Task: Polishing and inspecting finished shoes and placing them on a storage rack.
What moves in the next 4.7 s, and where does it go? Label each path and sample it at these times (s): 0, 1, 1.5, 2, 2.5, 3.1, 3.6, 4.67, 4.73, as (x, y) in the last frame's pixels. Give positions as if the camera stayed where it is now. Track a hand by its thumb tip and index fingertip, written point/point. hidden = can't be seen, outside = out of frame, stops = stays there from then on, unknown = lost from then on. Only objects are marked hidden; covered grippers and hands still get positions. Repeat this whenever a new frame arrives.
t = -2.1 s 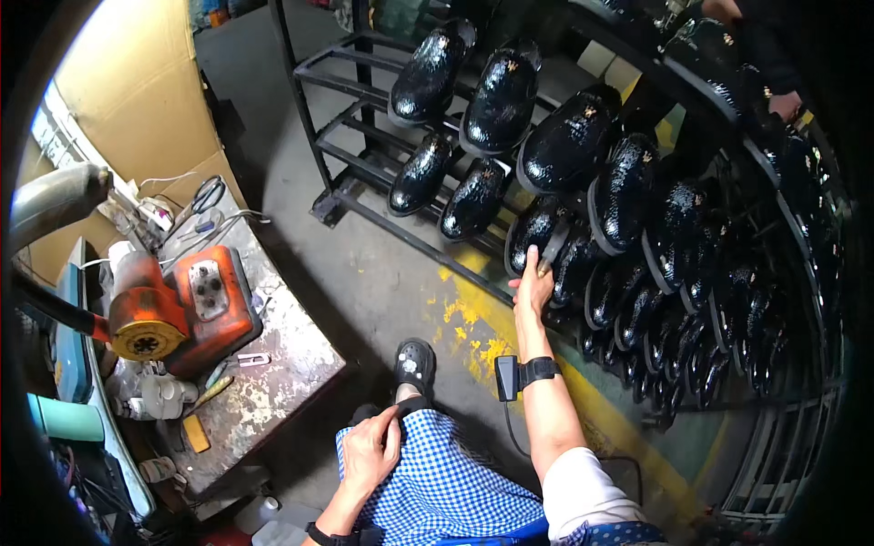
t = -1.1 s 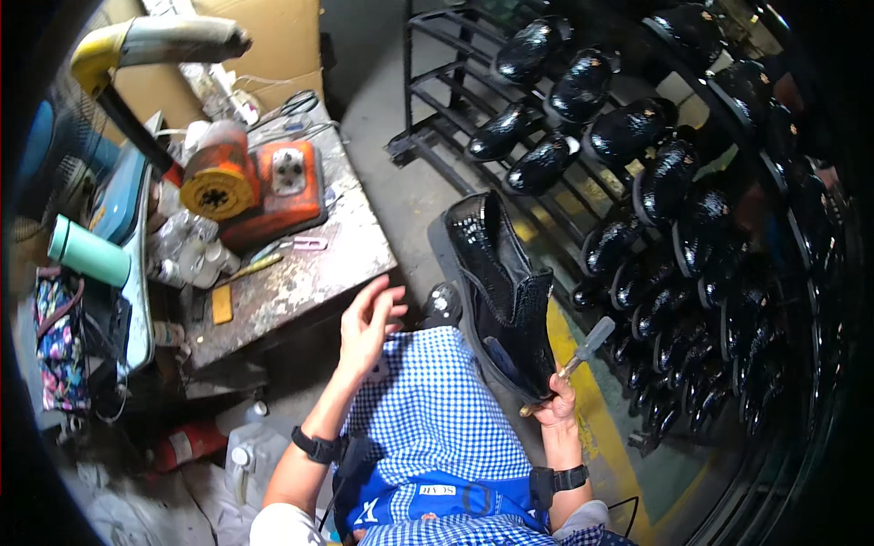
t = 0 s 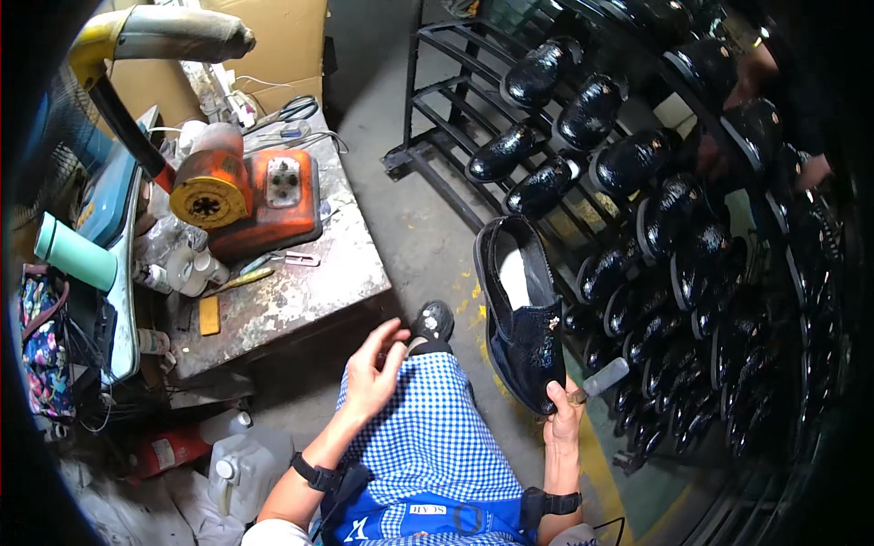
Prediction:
glossy black loafer: (522, 311) (308, 133) (363, 192) (588, 250) (580, 225) stops
glossy black loafer: (608, 269) (608, 269) (608, 269) (608, 269) (608, 270) (592, 319) (483, 345) (598, 316) (604, 308)
flat metal knife with yellowish handle: (590, 388) (420, 158) (483, 253) (604, 308) (600, 318) (583, 385) (562, 399) (608, 388) (610, 372)
left hand: (401, 347)/(396, 323) (423, 362)/(422, 344) (407, 359)/(407, 347) (409, 357)/(411, 348) (406, 356)/(409, 348) (404, 359)/(407, 351) (419, 355)/(380, 301) (482, 393)/(483, 365) (480, 393)/(484, 371)
right hand: (551, 385)/(553, 360) (366, 180)/(369, 172) (426, 264)/(431, 243) (582, 287)/(598, 292) (594, 295)/(582, 313) (578, 376)/(555, 372) (529, 412)/(516, 395) (581, 372)/(587, 371) (589, 353)/(597, 358)

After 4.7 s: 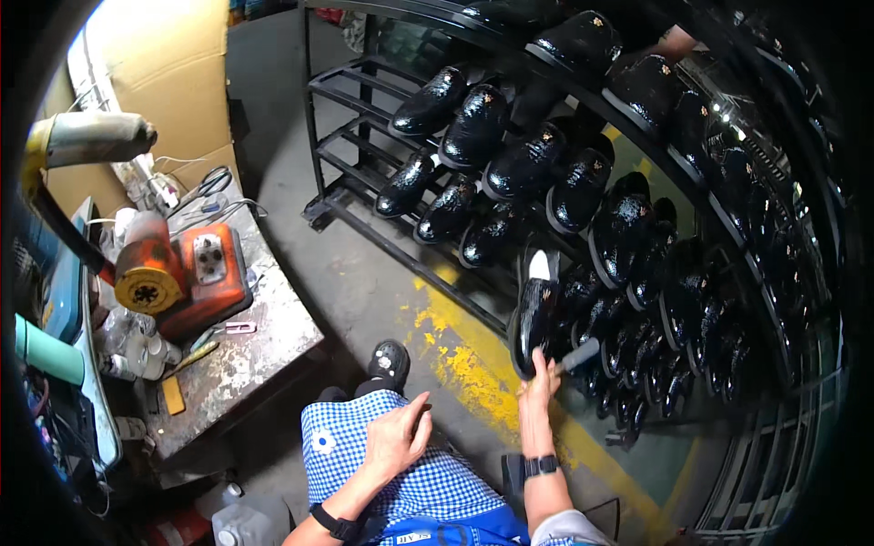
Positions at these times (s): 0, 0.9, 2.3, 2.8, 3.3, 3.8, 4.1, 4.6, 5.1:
glossy black loafer: (535, 307) (530, 262) stops
glossy black loafer: (574, 300) (569, 296) (383, 445) (569, 338) (564, 291) stops
glossy black loafer: (599, 317) (599, 317) (599, 317) (599, 317) (599, 317) (598, 325) (579, 364) (449, 394) (405, 435)
flat metal knife with yellowish handle: (564, 364) (573, 329) (504, 456) (585, 396) (588, 343) (598, 360) (574, 426) (542, 422) (517, 441)
left hand: (429, 418)/(426, 397) (416, 412)/(419, 401) (311, 405)/(326, 367) (434, 424)/(437, 408) (429, 423)/(435, 410) (430, 422)/(436, 409) (424, 425)/(432, 411) (336, 377)/(356, 360) (320, 400)/(340, 368)
right hand: (535, 353)/(548, 355) (566, 310)/(552, 318) (484, 458)/(493, 410) (561, 383)/(566, 384) (574, 331)/(570, 342) (589, 339)/(576, 344) (569, 420)/(545, 419) (518, 454)/(503, 426) (492, 461)/(506, 407)

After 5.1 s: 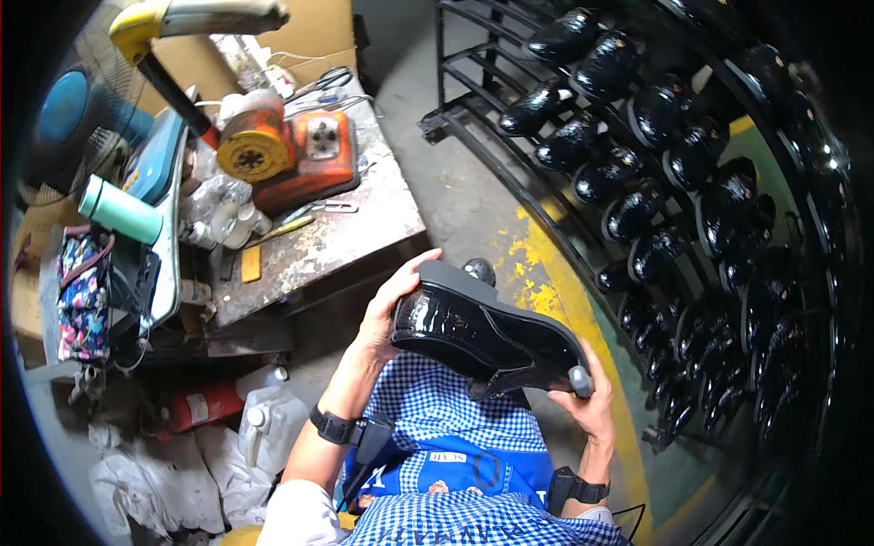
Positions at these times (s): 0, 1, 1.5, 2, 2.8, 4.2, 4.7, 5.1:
glossy black loafer: (485, 334) (678, 291) stops
glossy black loafer: (696, 337) (696, 337) (688, 344) (582, 327) (532, 351) (695, 328) stops
glossy black loafer: (711, 357) (711, 357) (711, 357) (711, 357) hidden (704, 357) (673, 382) (580, 322)
flat metal knife with yellowish handle: (580, 384) (670, 365) (671, 397) (629, 406) (629, 383) (694, 389) (630, 446) (630, 399)
left hand: (413, 274)/(439, 253) (509, 342)/(518, 334) (515, 341)/(524, 334) (489, 290)/(494, 280) (468, 288)/(480, 272) (515, 346)/(528, 331) (509, 344)/(523, 331) (491, 280)/(496, 274)
right hand: (551, 396)/(581, 346) (674, 339)/(664, 343) (676, 372)/(662, 363) (614, 408)/(598, 402) (587, 404)/(603, 368) (699, 369)/(680, 368) (629, 439)/(616, 428) (611, 404)/(598, 400)

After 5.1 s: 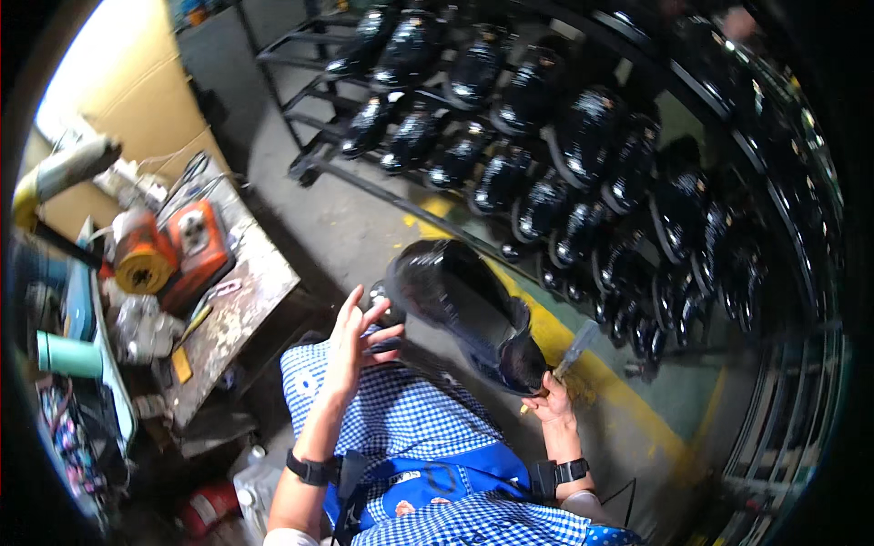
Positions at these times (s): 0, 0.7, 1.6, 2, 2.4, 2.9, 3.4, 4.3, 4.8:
glossy black loafer: (467, 311) (275, 248) (156, 176) (152, 174) (239, 240) (341, 332) (493, 347) (645, 284) (645, 284)
flat metal knife with yellowish handle: (568, 360) (419, 265) (225, 157) (216, 157) (364, 248) (518, 352) (574, 399) (663, 345) (663, 361)
left hand: (351, 311)/(367, 299) (289, 330)/(291, 314) (319, 343)/(313, 331) (318, 342)/(313, 329) (306, 343)/(303, 329) (254, 328)/(305, 309) (369, 337)/(403, 315) (463, 359)/(466, 337) (472, 362)/(472, 339)
right hand: (548, 374)/(535, 373) (396, 280)/(391, 296) (210, 159)/(205, 182) (203, 162)/(206, 180) (357, 253)/(335, 272) (465, 387)/(469, 335) (537, 408)/(547, 374) (665, 321)/(647, 332) (661, 338)/(648, 347)

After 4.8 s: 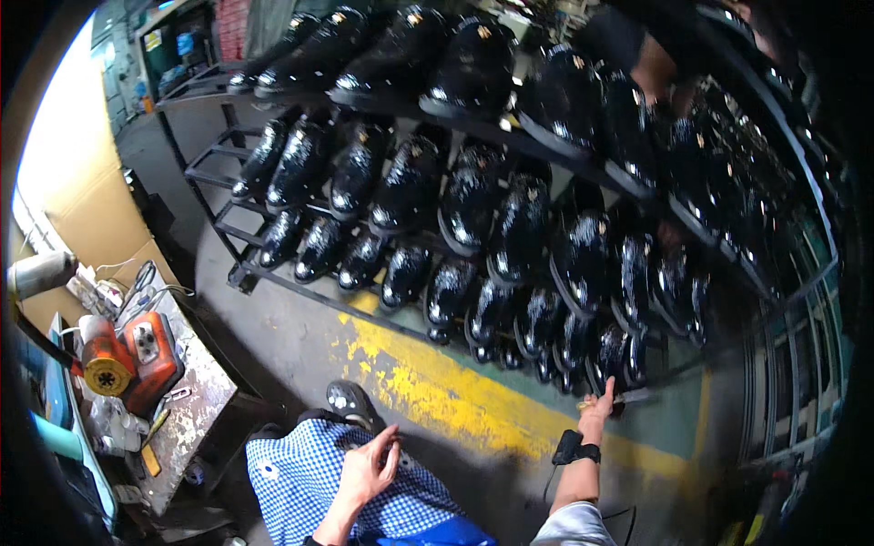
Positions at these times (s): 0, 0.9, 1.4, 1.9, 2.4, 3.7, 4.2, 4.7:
glossy black loafer: (608, 356) (336, 463) (315, 460) (603, 390) (605, 347) stops
glossy black loafer: (636, 355) hidden hidden hidden (634, 351) (439, 408) (360, 472) (387, 468)
flat metal knife with yellowish handle: (621, 399) (503, 422) (501, 419) (604, 458) (637, 386) (546, 436) (503, 429) (528, 437)
left hand: (397, 449)/(393, 429) (281, 451)/(287, 415) (264, 439)/(277, 418) (320, 451)/(318, 429) (331, 449)/(329, 426) (320, 441)/(320, 422) (287, 450)/(301, 435) (302, 447)/(315, 425)
right hand: (613, 378)/(603, 390) (471, 458)/(478, 418) (461, 450)/(461, 410) (603, 439)/(592, 440) (633, 369)/(616, 383) (522, 445)/(519, 448) (472, 468)/(479, 426) (491, 469)/(494, 431)

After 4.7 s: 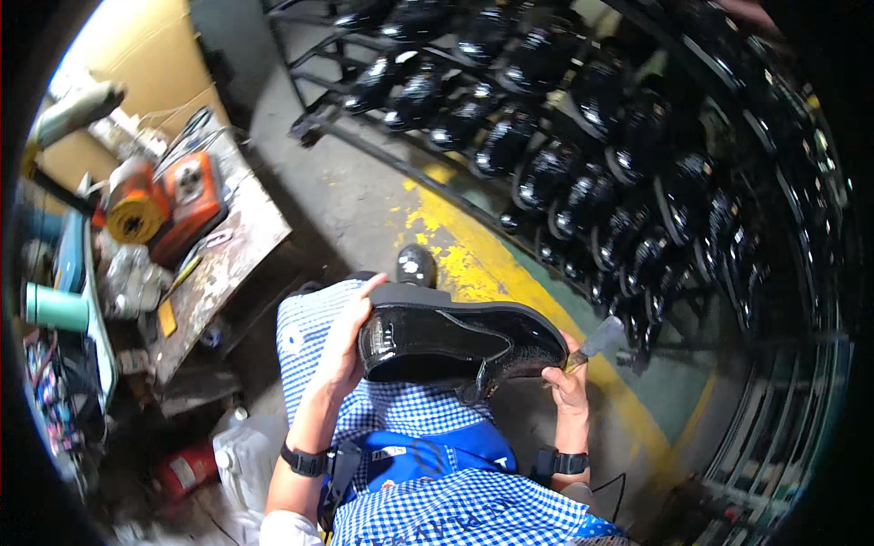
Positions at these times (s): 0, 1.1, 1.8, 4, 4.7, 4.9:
glossy black loafer: (462, 341) (687, 290) (687, 290) (687, 290) hidden hidden
glossy black loafer: (518, 218) (518, 218) (507, 215) (489, 262) (512, 226) (512, 226)
flat metal knife with yellowish handle: (587, 349) (569, 346) (513, 247) (528, 311) (556, 283) (551, 286)
left hand: (364, 301)/(380, 280) (397, 323)/(406, 300) (396, 339)/(411, 325) (366, 290)/(375, 269) (375, 292)/(388, 277) (380, 293)/(393, 283)
right hand: (544, 374)/(554, 333) (553, 325)/(546, 334) (520, 215)/(523, 224) (510, 308)/(508, 312) (540, 263)/(542, 272) (555, 261)/(547, 281)

